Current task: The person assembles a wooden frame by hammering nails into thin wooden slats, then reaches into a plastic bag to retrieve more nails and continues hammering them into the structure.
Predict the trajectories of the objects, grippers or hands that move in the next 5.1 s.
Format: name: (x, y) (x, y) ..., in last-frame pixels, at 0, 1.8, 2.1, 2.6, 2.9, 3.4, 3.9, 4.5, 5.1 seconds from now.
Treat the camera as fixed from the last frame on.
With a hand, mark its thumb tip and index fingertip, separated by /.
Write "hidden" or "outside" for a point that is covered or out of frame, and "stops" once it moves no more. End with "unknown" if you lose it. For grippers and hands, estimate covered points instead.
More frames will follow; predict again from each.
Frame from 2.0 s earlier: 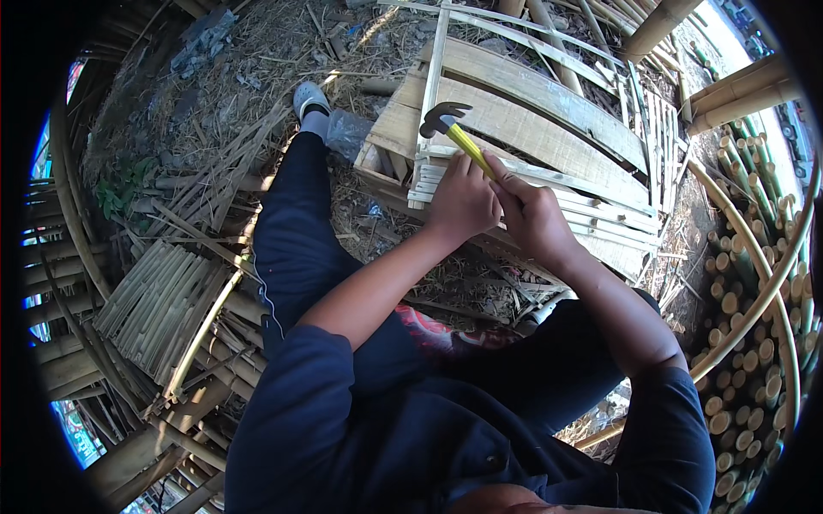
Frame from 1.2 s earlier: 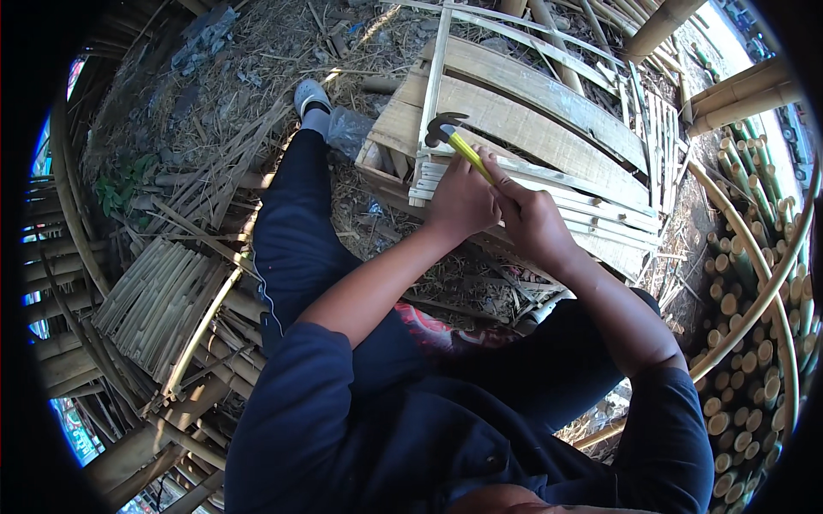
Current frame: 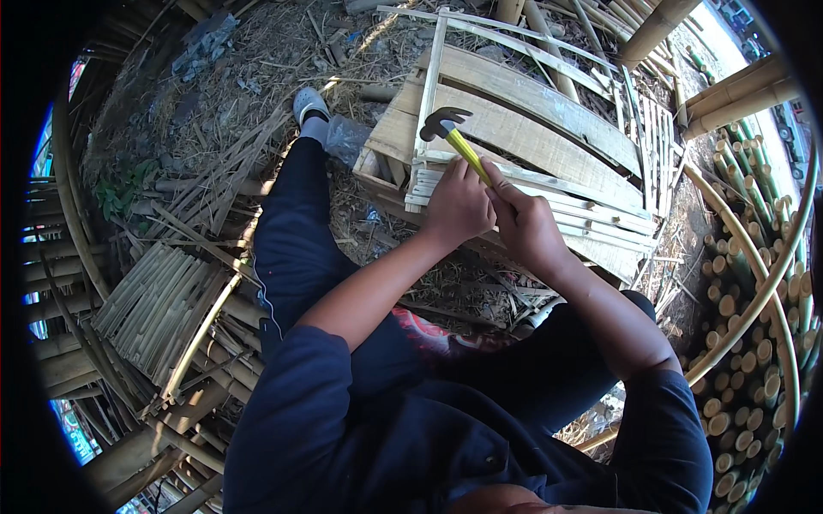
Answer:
yellow-handled claw hammer: (472, 157) (479, 152) (484, 157) (485, 143) (477, 162) (474, 156) (487, 153) (476, 162) (474, 162)
right hand: (493, 200)/(484, 163) (505, 178)/(495, 165) (506, 178)/(498, 171) (503, 167)/(495, 154) (498, 180)/(489, 168) (497, 173)/(482, 163) (510, 180)/(500, 147) (508, 187)/(489, 162) (505, 192)/(485, 164)

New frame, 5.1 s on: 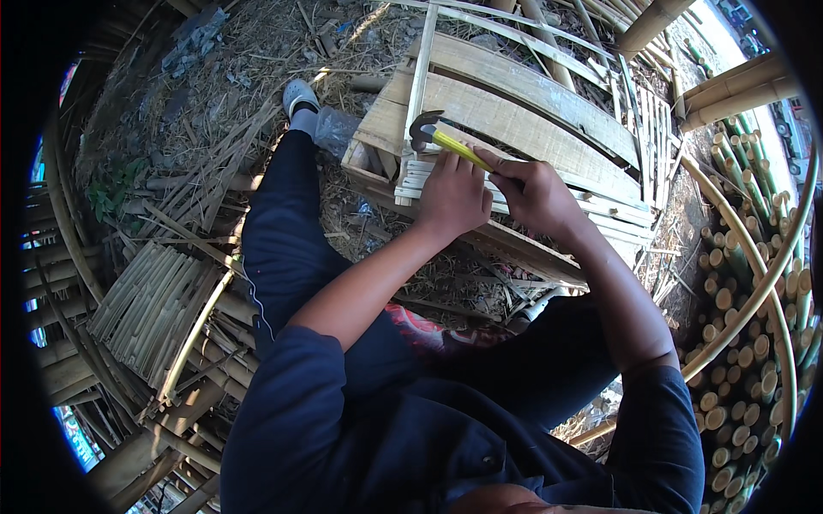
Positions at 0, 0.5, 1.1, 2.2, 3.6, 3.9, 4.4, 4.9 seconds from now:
yellow-handled claw hammer: (467, 153) (482, 145) (464, 144) (476, 152) (466, 152) stops
right hand: (499, 185)/(478, 156) (507, 174)/(493, 145) (498, 182)/(474, 147) (523, 179)/(506, 169) (503, 187)/(478, 153) stops

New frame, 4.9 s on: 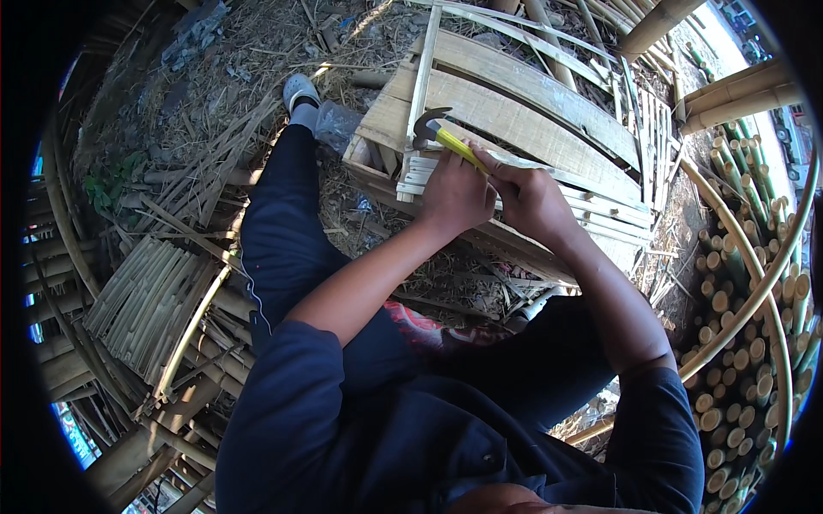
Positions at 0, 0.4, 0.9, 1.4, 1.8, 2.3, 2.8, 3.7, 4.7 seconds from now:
yellow-handled claw hammer: (467, 153) (473, 148) (473, 140) (480, 140) (476, 142) (476, 140) (482, 143) (478, 141) (476, 149)
right hand: (501, 188)/(478, 154) (502, 175)/(486, 144) (490, 162)/(508, 164) (496, 161)/(515, 163) (492, 164)/(512, 165) (489, 163)/(507, 162) (496, 164)/(514, 161) (497, 162)/(512, 160) (494, 167)/(510, 175)

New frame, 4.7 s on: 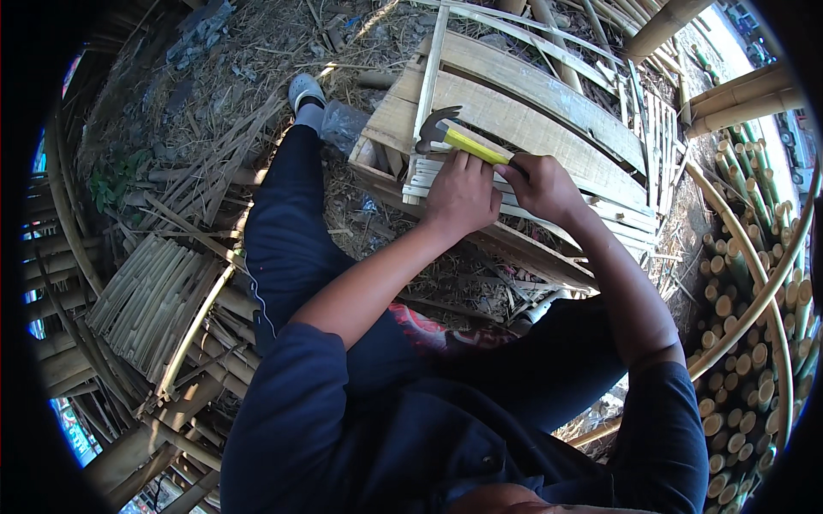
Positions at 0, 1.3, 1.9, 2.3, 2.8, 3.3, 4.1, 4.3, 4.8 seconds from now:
yellow-handled claw hammer: (484, 152) (483, 154) (481, 157) (479, 157) (485, 144) (483, 143) (492, 144) (501, 156) (503, 156)
right hand: (501, 170)/(517, 178) (502, 175)/(519, 182) (498, 180)/(514, 191) (494, 180)/(508, 193) (502, 165)/(519, 165) (498, 166)/(518, 165) (505, 164)/(522, 162) (510, 169)/(526, 164) (513, 167)/(529, 163)

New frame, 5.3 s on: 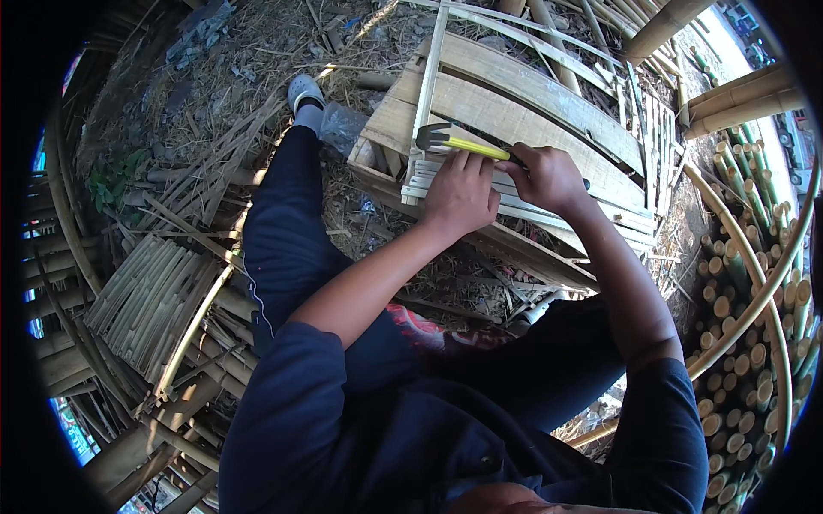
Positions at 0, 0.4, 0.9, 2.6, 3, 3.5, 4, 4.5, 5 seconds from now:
yellow-handled claw hammer: (486, 150) (491, 160) (489, 135) (474, 121) (486, 104) (478, 118) (486, 120) (466, 124) (455, 117)
right hand: (503, 165)/(520, 164) (506, 170)/(521, 168) (503, 158)/(522, 162) (483, 130)/(502, 126) (487, 121)/(498, 124) (484, 127)/(503, 122) (491, 131)/(510, 124) (480, 130)/(496, 112) (469, 124)/(479, 104)

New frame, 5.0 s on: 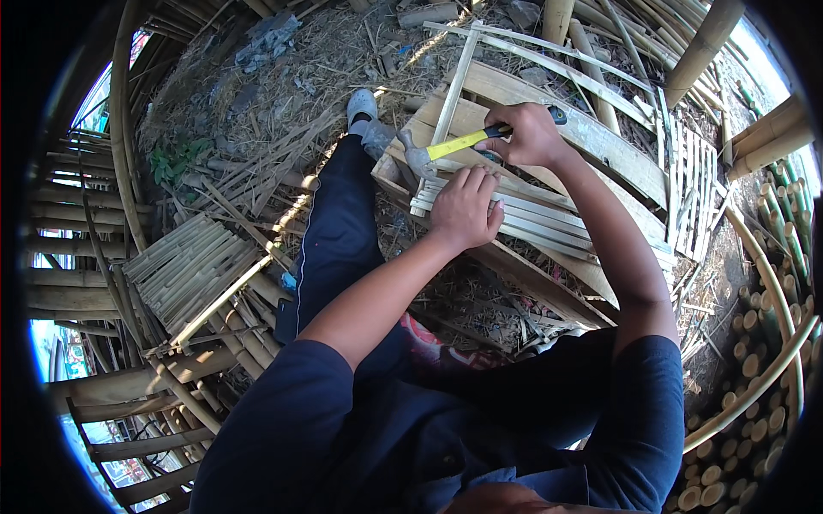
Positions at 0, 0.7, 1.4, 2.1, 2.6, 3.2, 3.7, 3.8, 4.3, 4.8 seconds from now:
yellow-handled claw hammer: (469, 140) (472, 134) (467, 134) (478, 130) (477, 125) (480, 141) (472, 130) (475, 121) (508, 120) (534, 160)
right hand: (481, 147)/(493, 129) (482, 140)/(494, 124) (485, 139)/(493, 122) (491, 132)/(501, 116) (492, 129)/(503, 114) (496, 142)/(507, 129) (482, 137)/(501, 122) (482, 129)/(503, 115) (508, 145)/(512, 163) (533, 184)/(543, 197)

